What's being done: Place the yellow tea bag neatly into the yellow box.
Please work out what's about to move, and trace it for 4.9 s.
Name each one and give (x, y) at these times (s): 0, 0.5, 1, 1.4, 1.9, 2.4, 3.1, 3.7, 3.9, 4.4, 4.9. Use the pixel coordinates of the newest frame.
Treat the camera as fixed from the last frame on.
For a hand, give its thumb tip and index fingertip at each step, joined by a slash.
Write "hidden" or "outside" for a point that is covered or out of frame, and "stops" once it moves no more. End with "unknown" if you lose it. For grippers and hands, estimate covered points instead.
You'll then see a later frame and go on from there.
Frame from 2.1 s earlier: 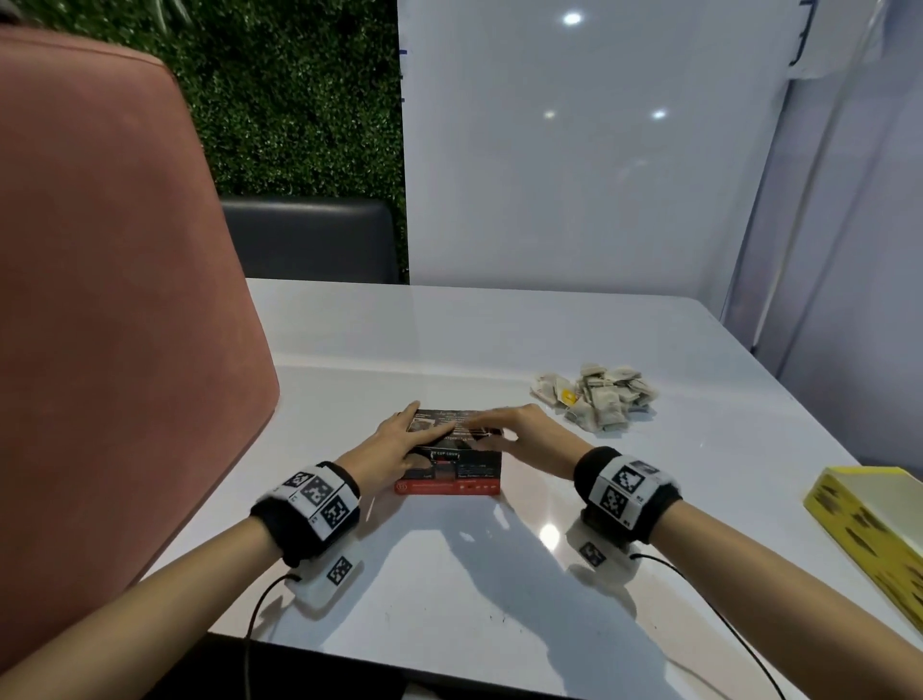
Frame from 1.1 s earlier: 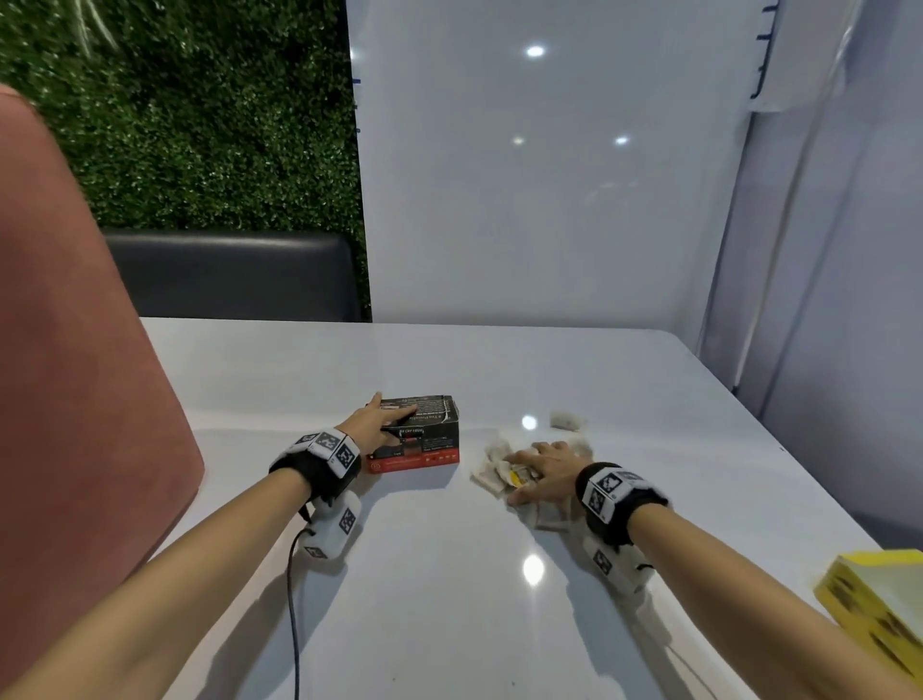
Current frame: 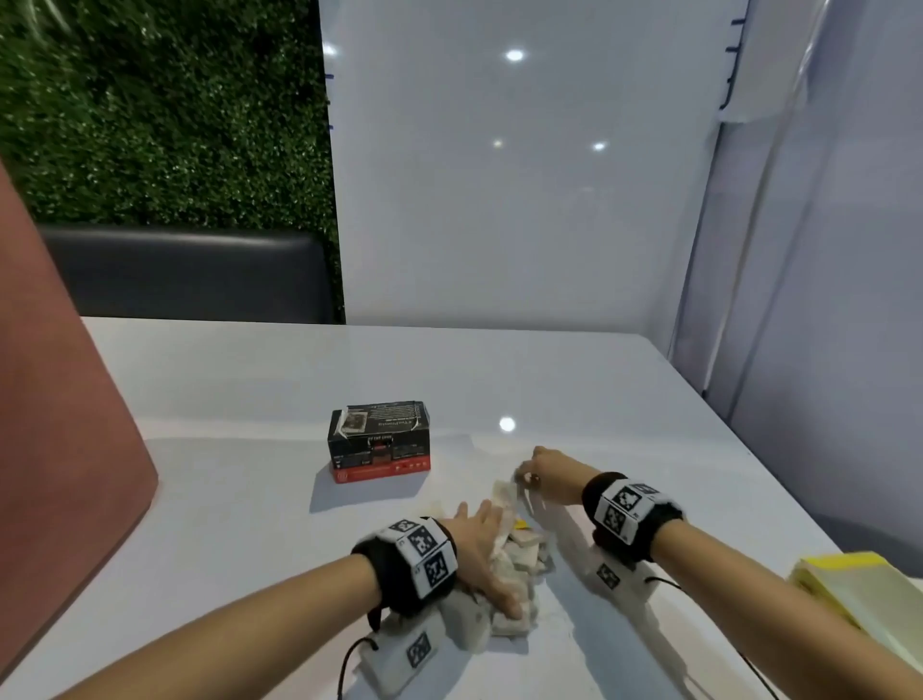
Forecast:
open yellow tea box: (862, 599) (862, 599) (849, 650) (636, 604) (624, 620) (537, 600) (528, 644) stops
pile of yellow-tagged tea bags: (500, 567) (490, 600) (392, 666) outside outside stops
single tea bag: (525, 475) (520, 504) (513, 542) (513, 542) (524, 535) (341, 478) outside outside outside hidden hidden
left hand: (515, 613)/(503, 502) (508, 631)/(505, 524) (424, 687)/(429, 576) outside/(350, 589) (508, 555)/(515, 512) (360, 500)/(360, 494) outside outside/(299, 653) (203, 639)/(289, 634) (282, 624)/(327, 648) (284, 652)/(287, 695)
right hand: (534, 482)/(522, 482) (647, 522)/(620, 488) (844, 670)/(800, 619) (674, 630)/(630, 605) (651, 647)/(611, 634) (572, 625)/(536, 615) (292, 645)/(275, 646) (361, 645)/(356, 621) (359, 610)/(362, 602) outside outside

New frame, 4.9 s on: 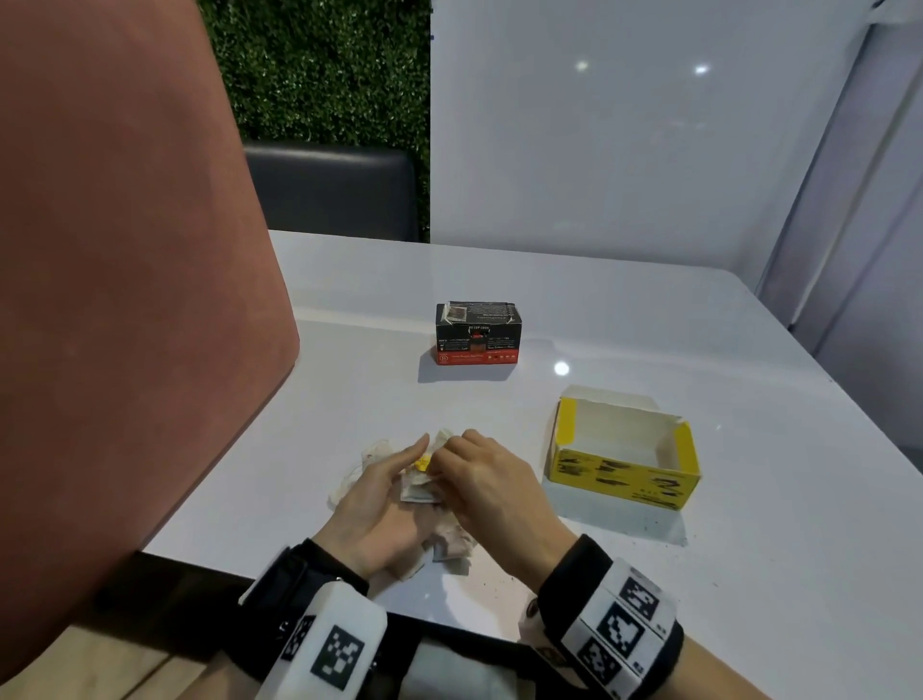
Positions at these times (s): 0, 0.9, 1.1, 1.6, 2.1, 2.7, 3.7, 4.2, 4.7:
stack of yellow-tagged tea bags: (420, 481) (376, 492) (400, 494) (417, 477) (410, 473) (374, 451) (403, 484) (403, 474) (361, 448)
left hand: (446, 428)/(450, 453) (398, 453)/(404, 460) (407, 434)/(427, 452) (425, 439)/(446, 439) (395, 416)/(446, 439) (397, 440)/(404, 430) (394, 423)/(438, 446) (427, 428)/(434, 435) (387, 431)/(384, 423)
right hand: (431, 494)/(435, 491) (473, 513)/(469, 466) (478, 456)/(476, 427) (431, 468)/(426, 427) (433, 453)/(427, 450) (420, 494)/(444, 445) (423, 425)/(426, 421) (418, 454)/(408, 448) (396, 541)/(387, 523)

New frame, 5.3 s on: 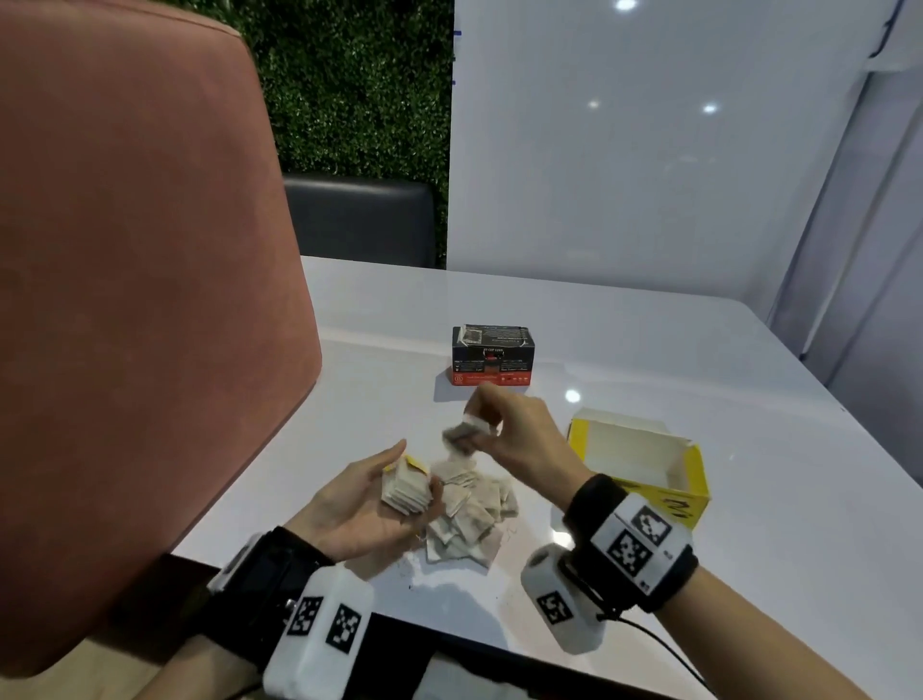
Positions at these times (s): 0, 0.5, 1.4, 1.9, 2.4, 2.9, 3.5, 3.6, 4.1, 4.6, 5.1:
stack of yellow-tagged tea bags: (407, 486) (437, 476) (389, 465) (430, 469) (430, 458) (421, 439) (454, 445) (454, 445) (490, 451) (586, 407) (590, 428)
left hand: (419, 435)/(434, 460) (442, 429)/(464, 447) (401, 438)/(399, 436) (427, 418)/(460, 435) (451, 447)/(466, 449) (446, 413)/(452, 422) (453, 407)/(483, 432) (457, 407)/(475, 432) (492, 503)/(490, 427) (558, 457)/(527, 363) (577, 494)/(566, 388)
right hand: (459, 435)/(472, 425) (446, 463)/(443, 467) (448, 446)/(456, 448) (479, 428)/(473, 421) (495, 433)/(484, 420) (470, 438)/(467, 434) (449, 435)/(472, 406) (444, 440)/(472, 407) (490, 498)/(443, 407) (570, 434)/(557, 394) (605, 472)/(576, 463)

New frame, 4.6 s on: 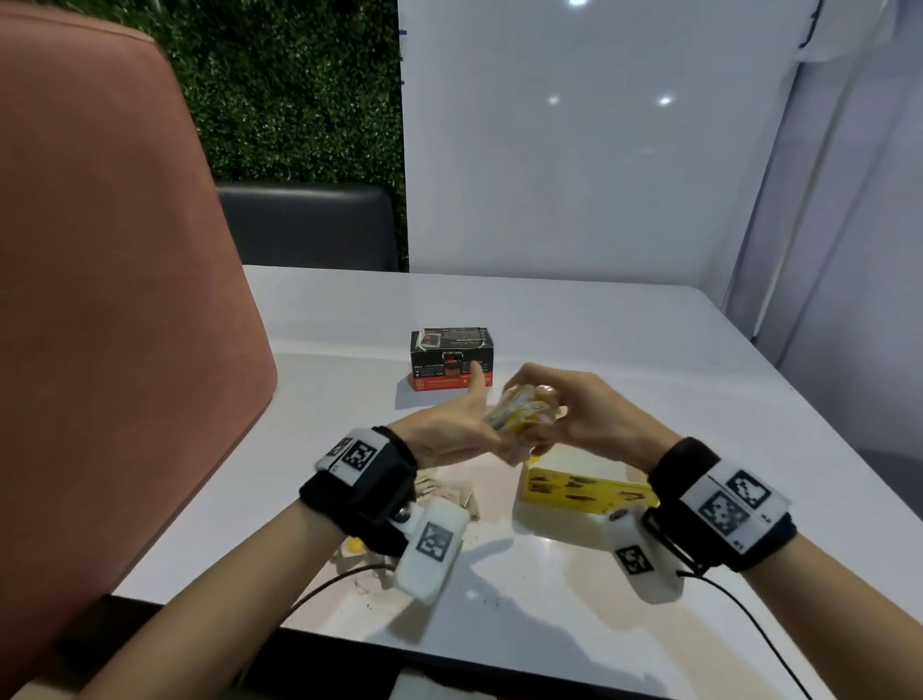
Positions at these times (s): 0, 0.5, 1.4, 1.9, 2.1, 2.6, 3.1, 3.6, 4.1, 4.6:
pile of yellow-tagged tea bags: (433, 501) (433, 501) (433, 501) (433, 501) (433, 501) (413, 513) (414, 528) stops
stack of yellow-tagged tea bags: (525, 411) (534, 431) (547, 459) (545, 471) stops
stack of yellow-tagged tea bags: hidden hidden hidden hidden hidden hidden (385, 472) (410, 445) (404, 447) (395, 450)
left hand: (510, 460)/(479, 366) (536, 494)/(522, 388) (545, 503)/(520, 386) (540, 494)/(517, 380) (440, 438)/(444, 386) (400, 562)/(401, 486) (392, 481)/(403, 477) (401, 439)/(424, 439) (411, 451)/(413, 441) (404, 450)/(407, 448)
right hand: (519, 437)/(503, 398) (561, 469)/(534, 463) (551, 463)/(518, 431) (577, 452)/(540, 440) (543, 409)/(515, 394) (421, 537)/(438, 480) (446, 481)/(451, 462) (438, 447)/(422, 450) (451, 456)/(443, 458) (457, 437)/(462, 425)

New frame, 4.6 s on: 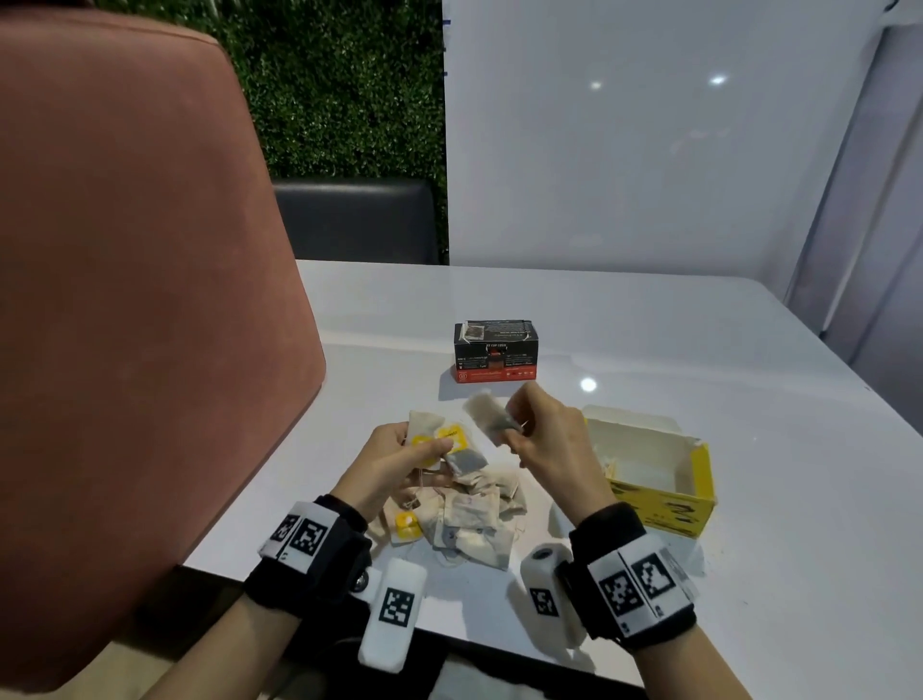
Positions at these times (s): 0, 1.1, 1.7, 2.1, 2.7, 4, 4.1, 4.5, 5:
stack of yellow-tagged tea bags: (444, 440) (458, 426) (475, 387) (474, 413) (456, 419) (416, 457) (436, 455) (447, 449) (444, 454)
left hand: (453, 441)/(456, 439) (457, 414)/(475, 417) (438, 379)/(487, 378) (477, 423)/(507, 421) (452, 430)/(479, 412) (424, 442)/(445, 458) (430, 424)/(465, 443) (440, 426)/(478, 436) (434, 424)/(465, 434)
right hand: (506, 429)/(512, 417) (481, 433)/(484, 430) (479, 398)/(476, 398) (481, 407)/(482, 402) (457, 419)/(473, 414) (487, 445)/(489, 442) (477, 439)/(480, 432) (452, 433)/(470, 425) (459, 455)/(470, 434)

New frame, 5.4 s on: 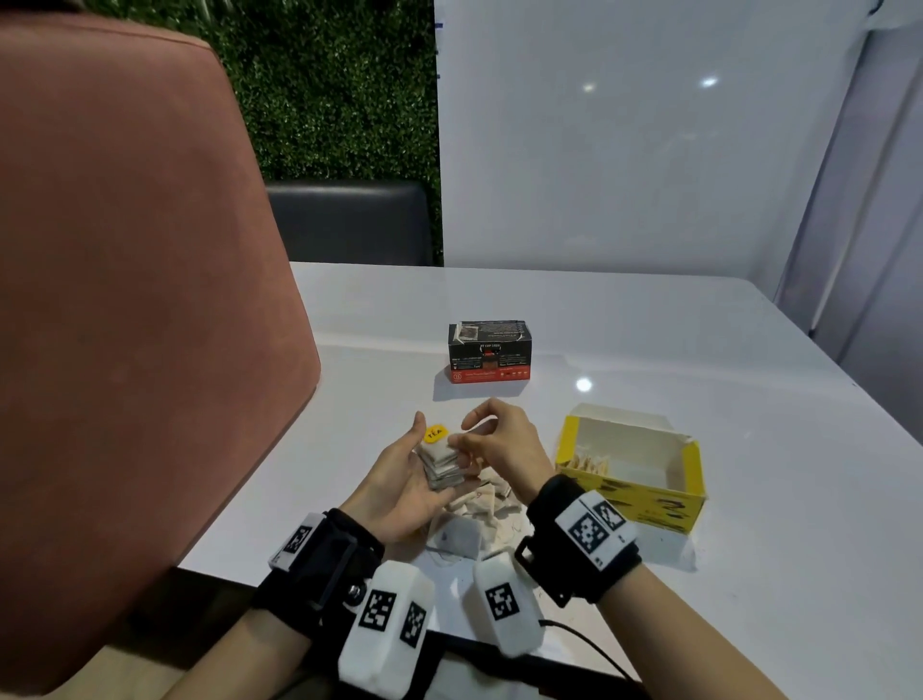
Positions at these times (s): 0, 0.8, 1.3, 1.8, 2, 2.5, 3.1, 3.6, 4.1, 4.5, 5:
pile of yellow-tagged tea bags: (472, 521) (472, 521) (472, 521) (472, 521) (472, 521) (472, 521) (472, 521) (472, 521) (446, 502) (447, 506) (457, 527)
stack of yellow-tagged tea bags: (440, 458) (448, 462) (555, 405) (603, 442) (588, 445) (582, 437) stops
left hand: (423, 412)/(465, 435) (457, 478)/(464, 459) (558, 429)/(508, 337) (572, 495)/(591, 405) (566, 483)/(568, 431) (560, 479)/(564, 428) (541, 469)/(565, 411) (415, 501)/(414, 497) (431, 506)/(428, 491) (430, 509)/(428, 505) (418, 512)/(416, 511)
right hand: (447, 440)/(464, 428) (447, 456)/(452, 428) (555, 418)/(537, 396) (619, 438)/(599, 427) (590, 439)/(573, 432) (612, 425)/(601, 411) (603, 450)/(596, 450) (487, 498)/(489, 481) (473, 520)/(466, 495) (469, 526)/(472, 506) (489, 547)/(480, 522)

